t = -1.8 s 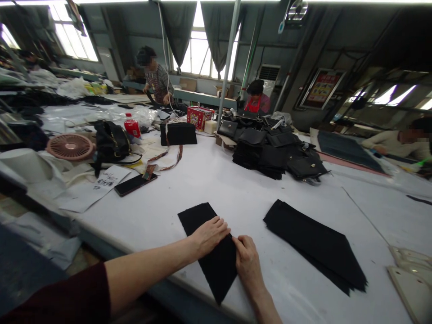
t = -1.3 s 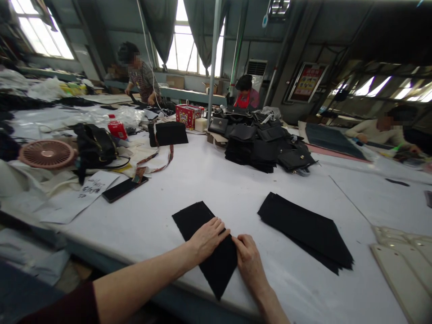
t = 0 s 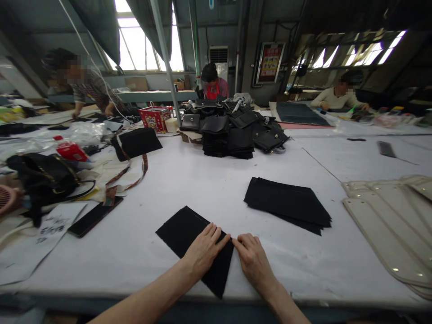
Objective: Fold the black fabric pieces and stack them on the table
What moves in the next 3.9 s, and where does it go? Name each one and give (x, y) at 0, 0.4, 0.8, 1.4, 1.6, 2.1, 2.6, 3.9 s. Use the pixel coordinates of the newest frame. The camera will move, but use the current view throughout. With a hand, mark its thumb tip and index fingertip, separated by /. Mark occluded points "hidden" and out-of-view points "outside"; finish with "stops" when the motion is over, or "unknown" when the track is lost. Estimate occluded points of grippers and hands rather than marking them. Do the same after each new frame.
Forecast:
black fabric piece: (198, 247) (197, 245) (207, 246) (253, 233) (287, 209) (280, 201) (283, 199) (289, 202)
left hand: (219, 248)/(231, 235) (218, 248)/(231, 235) (202, 227)/(205, 223) (242, 218)/(240, 220) (257, 190)/(255, 192) (255, 186)/(253, 175) (262, 183)/(263, 182) (273, 202)/(272, 182)
right hand: (240, 249)/(231, 244) (244, 250)/(232, 235) (241, 252)/(233, 240) (285, 223)/(274, 221) (298, 196)/(288, 196) (289, 188)/(281, 181) (288, 187)/(283, 185) (325, 207)/(334, 202)

